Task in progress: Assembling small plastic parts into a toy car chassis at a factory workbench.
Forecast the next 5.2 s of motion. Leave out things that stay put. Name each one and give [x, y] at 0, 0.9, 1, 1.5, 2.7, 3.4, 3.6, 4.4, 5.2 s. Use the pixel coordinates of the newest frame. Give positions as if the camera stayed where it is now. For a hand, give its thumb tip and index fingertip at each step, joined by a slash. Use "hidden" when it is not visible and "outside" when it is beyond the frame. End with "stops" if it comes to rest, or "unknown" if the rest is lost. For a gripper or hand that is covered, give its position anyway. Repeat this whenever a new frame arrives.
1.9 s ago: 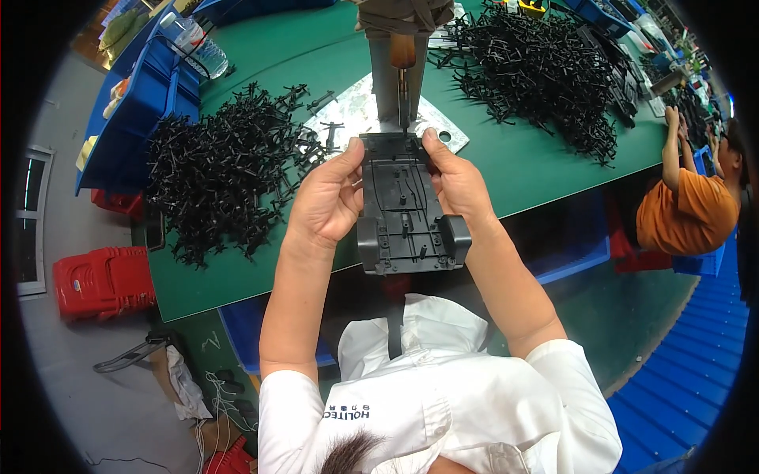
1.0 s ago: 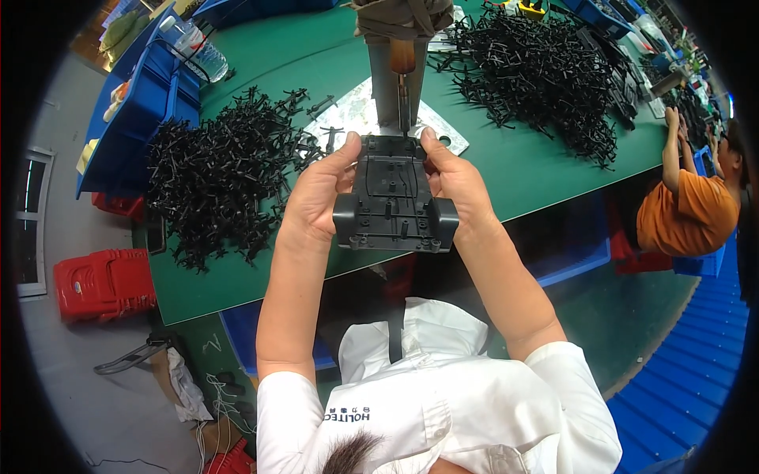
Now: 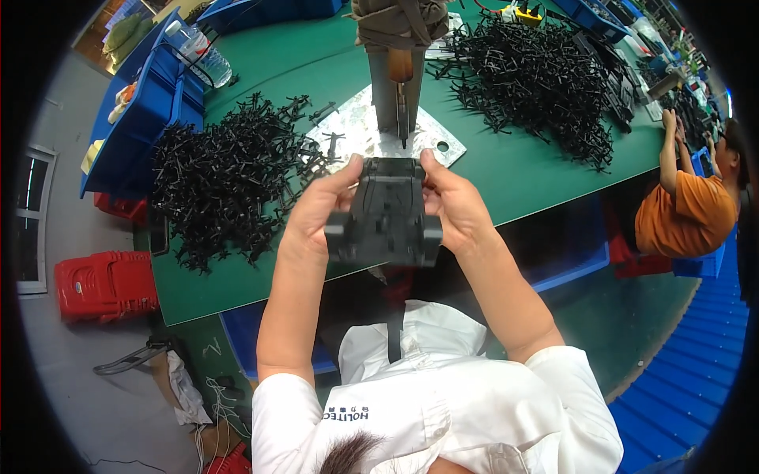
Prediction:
black plastic toy car chassis: [388, 207] [397, 263] [395, 265] [385, 274] [381, 272] [368, 263] [382, 260] [443, 272] [439, 255]
left hand: [357, 161]/[379, 170] [359, 242]/[361, 208] [357, 245]/[360, 210] [345, 260]/[345, 221] [342, 261]/[340, 220] [320, 277]/[311, 251] [340, 282]/[331, 255] [383, 261]/[399, 268] [393, 264]/[410, 261]
right hand: [428, 152]/[407, 160] [428, 203]/[399, 212] [425, 204]/[396, 213] [409, 211]/[381, 208] [403, 212]/[375, 204] [474, 236]/[412, 228] [464, 240]/[437, 222] [492, 193]/[457, 194] [456, 264]/[443, 252]

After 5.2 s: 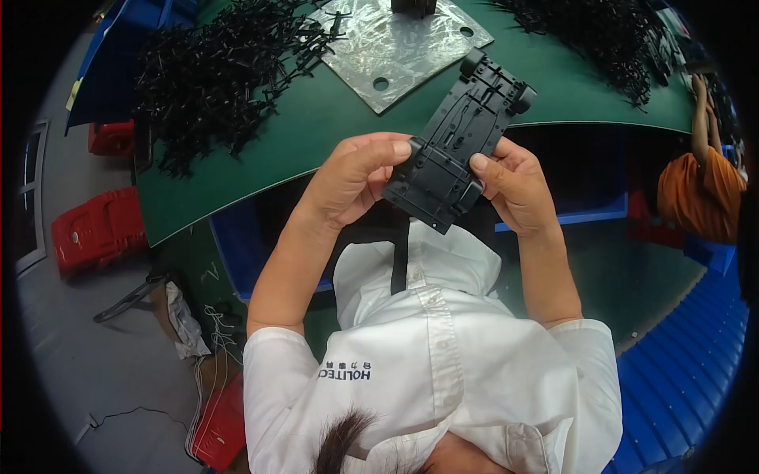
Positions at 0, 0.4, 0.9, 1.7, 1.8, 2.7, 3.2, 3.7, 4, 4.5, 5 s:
black plastic toy car chassis: [460, 142] [457, 145] [451, 148] [449, 148] [450, 148] [443, 154] [440, 159] [484, 161] [511, 178] [518, 191] [518, 197]
left hand: [403, 144]/[423, 148] [399, 163]/[417, 150] [400, 172]/[431, 161] [395, 174]/[426, 162] [396, 176]/[426, 165] [406, 186]/[424, 171] [410, 191]/[420, 178] [447, 208]/[452, 194] [461, 220]/[469, 207] [468, 227]/[475, 218] [464, 228]/[472, 219]
right hand: [480, 155]/[464, 142] [472, 162]/[458, 146] [469, 166]/[452, 149] [467, 165]/[450, 145] [467, 165]/[449, 144] [464, 171]/[443, 150] [459, 175]/[440, 155] [476, 181]/[452, 146] [520, 186]/[469, 149] [529, 185]/[500, 186] [531, 187]/[504, 191]

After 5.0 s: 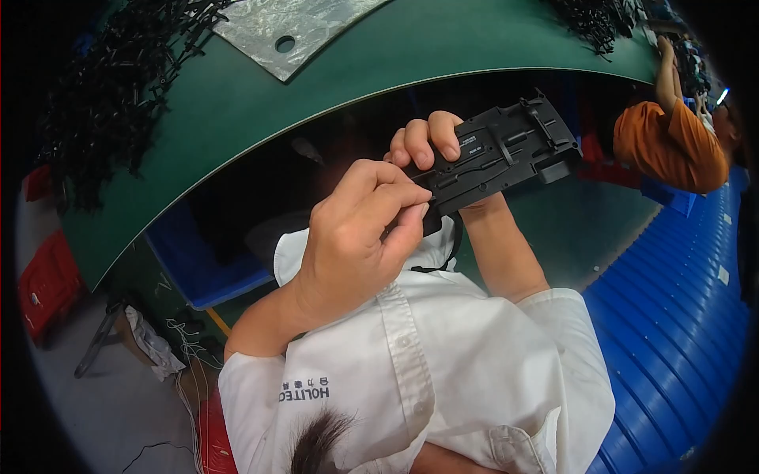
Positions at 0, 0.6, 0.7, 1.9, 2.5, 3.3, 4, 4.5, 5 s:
black plastic toy car chassis: [474, 161] [479, 167] [479, 166] [469, 150] [463, 151] [460, 150] [455, 147] [455, 143] [457, 129]
left hand: [410, 207]/[420, 196] [414, 220]/[423, 206] [414, 220]/[423, 206] [413, 214]/[421, 196] [407, 218]/[418, 200] [425, 221]/[425, 193] [421, 216]/[416, 189] [418, 214]/[414, 172] [419, 206]/[416, 157]
right hand: [491, 149]/[457, 155] [498, 146]/[461, 159] [498, 145]/[461, 159] [470, 126]/[434, 134] [458, 120]/[430, 136] [463, 120]/[432, 133] [462, 119]/[425, 130] [461, 117]/[423, 129] [459, 115]/[421, 111]

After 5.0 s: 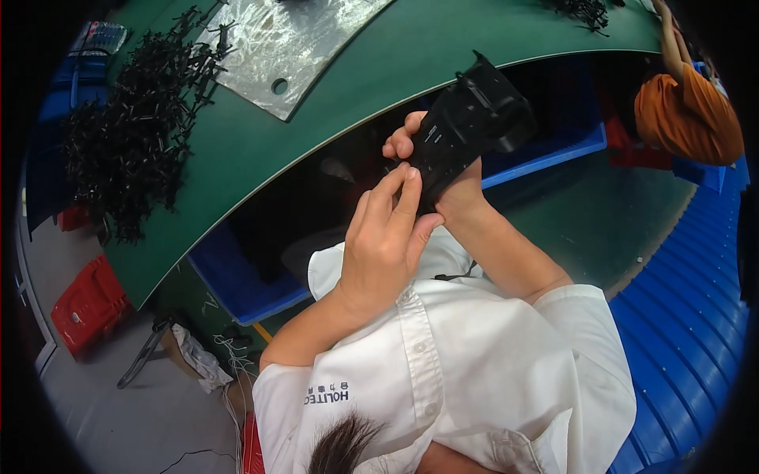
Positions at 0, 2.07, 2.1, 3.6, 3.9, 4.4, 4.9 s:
black plastic toy car chassis: [451, 140] [380, 138] [380, 138] [281, 204] [262, 226] [255, 231] [311, 150]
left hand: [428, 218]/[415, 172] [364, 177]/[386, 167] [365, 179]/[386, 166] [349, 229]/[348, 222] [333, 245]/[334, 235] [317, 242]/[319, 229] [325, 200]/[343, 169]
right hand: [450, 125]/[415, 128] [421, 129]/[414, 126] [421, 129]/[414, 126] [326, 253]/[307, 241] [321, 277]/[301, 266] [329, 267]/[309, 265] [362, 175]/[350, 171]

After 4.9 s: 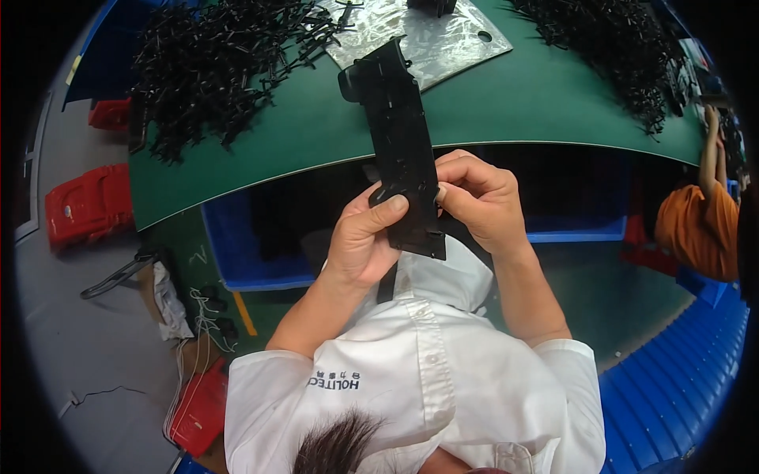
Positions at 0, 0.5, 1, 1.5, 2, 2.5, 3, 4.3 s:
black plastic toy car chassis: [401, 148] [418, 137] [422, 139] [408, 136] [425, 128] [472, 122] [500, 103] [484, 74]
left hand: [399, 197]/[419, 177] [420, 187]/[424, 171] [420, 182]/[427, 167] [409, 177]/[417, 165] [425, 171]/[431, 157] [459, 150]/[469, 142] [482, 138]/[486, 122] [421, 46]/[469, 67]
right hand: [435, 189]/[427, 181] [447, 180]/[437, 167] [449, 177]/[438, 164] [451, 176]/[430, 157] [458, 181]/[463, 132] [496, 162]/[506, 122] [529, 147]/[524, 111] [503, 107]/[499, 84]

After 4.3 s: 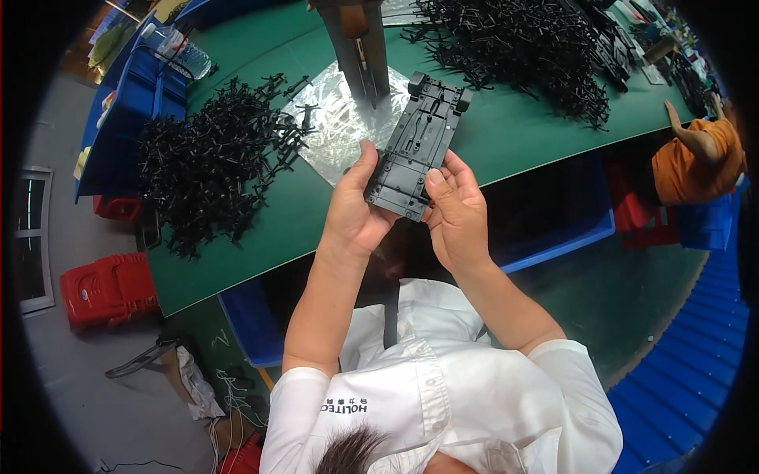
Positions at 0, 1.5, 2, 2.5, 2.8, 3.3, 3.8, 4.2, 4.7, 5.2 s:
black plastic toy car chassis: [419, 147] [401, 114] [402, 111] stops
left hand: [363, 140]/[407, 144] [348, 99]/[385, 106] [351, 97]/[384, 101] stops
right hand: [437, 172]/[436, 148] [405, 130]/[416, 119] [406, 128]/[418, 117] [406, 126]/[418, 115] [405, 124]/[417, 113] [399, 125]/[414, 113] [402, 126]/[416, 113] [402, 123]/[415, 113] [400, 120]/[413, 110] [399, 116]/[413, 110]

